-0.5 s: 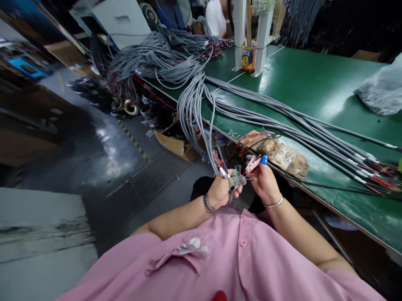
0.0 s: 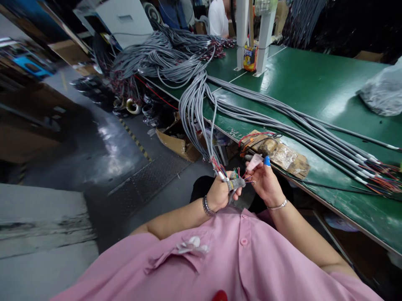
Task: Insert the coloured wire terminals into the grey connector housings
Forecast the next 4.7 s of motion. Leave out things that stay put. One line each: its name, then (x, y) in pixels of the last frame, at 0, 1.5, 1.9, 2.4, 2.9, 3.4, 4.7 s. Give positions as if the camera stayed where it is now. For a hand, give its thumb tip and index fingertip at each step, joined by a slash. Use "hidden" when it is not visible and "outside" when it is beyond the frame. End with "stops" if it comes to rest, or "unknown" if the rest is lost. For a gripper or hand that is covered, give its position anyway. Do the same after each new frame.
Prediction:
bunch of grey cables with coloured wire ends: (211, 156) (215, 164) (216, 163) (213, 160) stops
left hand: (244, 180)/(240, 185) (246, 187)/(240, 191) (249, 191)/(243, 196) (246, 184)/(242, 188) (249, 178)/(245, 183) (245, 180)/(242, 185) (243, 180)/(239, 184)
right hand: (264, 158)/(252, 162) (251, 181)/(248, 182) (246, 181)/(246, 185) (266, 163)/(255, 170) (263, 157)/(252, 161) (267, 156)/(253, 163) (255, 176)/(249, 176)

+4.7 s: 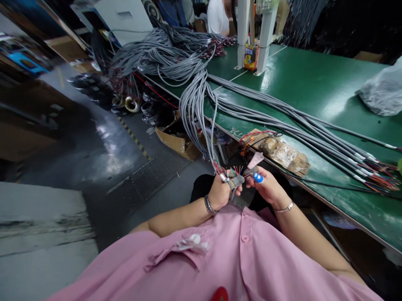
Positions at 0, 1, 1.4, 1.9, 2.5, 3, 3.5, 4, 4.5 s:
left hand: (243, 177)/(239, 182) (241, 176)/(237, 182) (242, 178)/(238, 182) (242, 177)/(238, 181) (248, 173)/(244, 178) (243, 176)/(241, 180) (246, 170)/(241, 176) (240, 174)/(238, 178) (244, 169)/(241, 174)
right hand: (256, 174)/(249, 174) (247, 177)/(247, 178) (250, 173)/(247, 175) (266, 162)/(256, 166) (263, 156)/(255, 161) (263, 157)/(255, 161) (264, 155)/(253, 159) (268, 155)/(253, 159) (264, 154)/(253, 157)

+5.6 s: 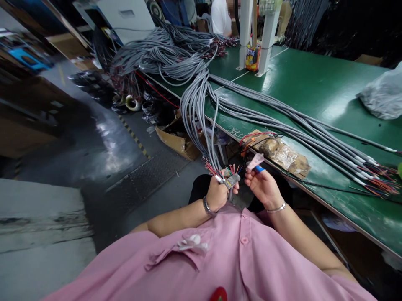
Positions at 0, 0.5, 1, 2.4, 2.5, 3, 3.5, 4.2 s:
bunch of grey cables with coloured wire ends: (213, 156) (213, 157) (213, 155) (211, 162) (210, 165) (209, 173) (210, 163) (212, 164)
left hand: (239, 176)/(235, 180) (238, 176)/(235, 180) (244, 171)/(239, 177) (241, 189)/(241, 171) (244, 194)/(246, 174) (244, 209)/(252, 183) (239, 197)/(243, 176) (249, 185)/(244, 188)
right hand: (258, 167)/(253, 168) (259, 165)/(254, 168) (262, 158)/(255, 160) (256, 182)/(253, 178) (247, 194)/(244, 184) (236, 209)/(232, 201) (246, 191)/(247, 186) (246, 177)/(248, 176)

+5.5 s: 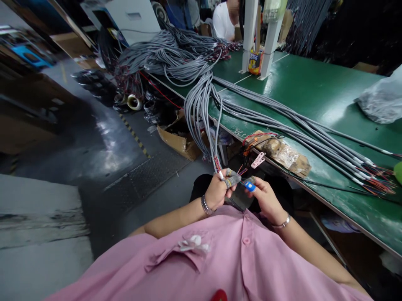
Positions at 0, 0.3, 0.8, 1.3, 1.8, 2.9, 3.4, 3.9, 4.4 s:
left hand: (240, 177)/(236, 181) (244, 181)/(238, 185) (243, 181)/(238, 184) (245, 183)/(239, 187) (245, 185)/(240, 189) (247, 176)/(243, 181) (250, 176)/(246, 180) (248, 177)/(244, 182) (251, 175)/(246, 180)
right hand: (247, 184)/(246, 188) (247, 180)/(246, 179) (249, 180)/(247, 179) (247, 178)/(247, 180) (246, 177)/(247, 180) (263, 160)/(255, 166) (267, 155)/(258, 158) (266, 156)/(256, 159) (268, 153)/(256, 159)

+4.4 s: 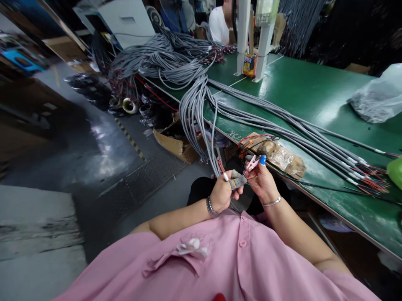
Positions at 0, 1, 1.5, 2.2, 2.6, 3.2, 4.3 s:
left hand: (246, 178)/(241, 183) (246, 192)/(241, 195) (241, 184)/(238, 193) (239, 180)/(237, 187) (244, 178)/(240, 184) stops
right hand: (262, 156)/(251, 162) (242, 184)/(243, 185) (242, 181)/(244, 184) (260, 164)/(250, 169) (262, 159)/(251, 165) (265, 158)/(251, 164) (267, 156)/(252, 162)

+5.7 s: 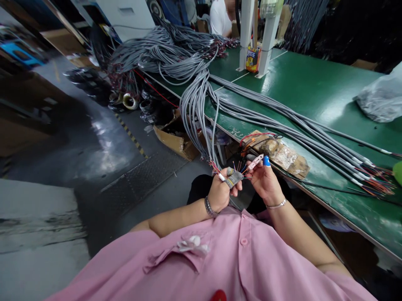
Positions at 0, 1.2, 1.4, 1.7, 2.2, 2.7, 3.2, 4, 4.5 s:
bunch of grey cables with coloured wire ends: (213, 156) (213, 156) (213, 156) (213, 156) (212, 159) (212, 159) (212, 157) (212, 159) (211, 164)
left hand: (241, 173)/(238, 180) (242, 174)/(239, 180) (243, 174)/(240, 180) (242, 174)/(239, 181) (243, 183)/(238, 187) (241, 181)/(238, 187) (244, 174)/(241, 181) (243, 179)/(240, 184) (251, 195)/(244, 197)
right hand: (263, 158)/(255, 162) (265, 158)/(253, 162) (263, 157)/(255, 160) (268, 157)/(255, 160) (248, 179)/(247, 180) (257, 169)/(252, 174) (263, 159)/(258, 167) (265, 162)/(250, 170) (249, 180)/(248, 182)

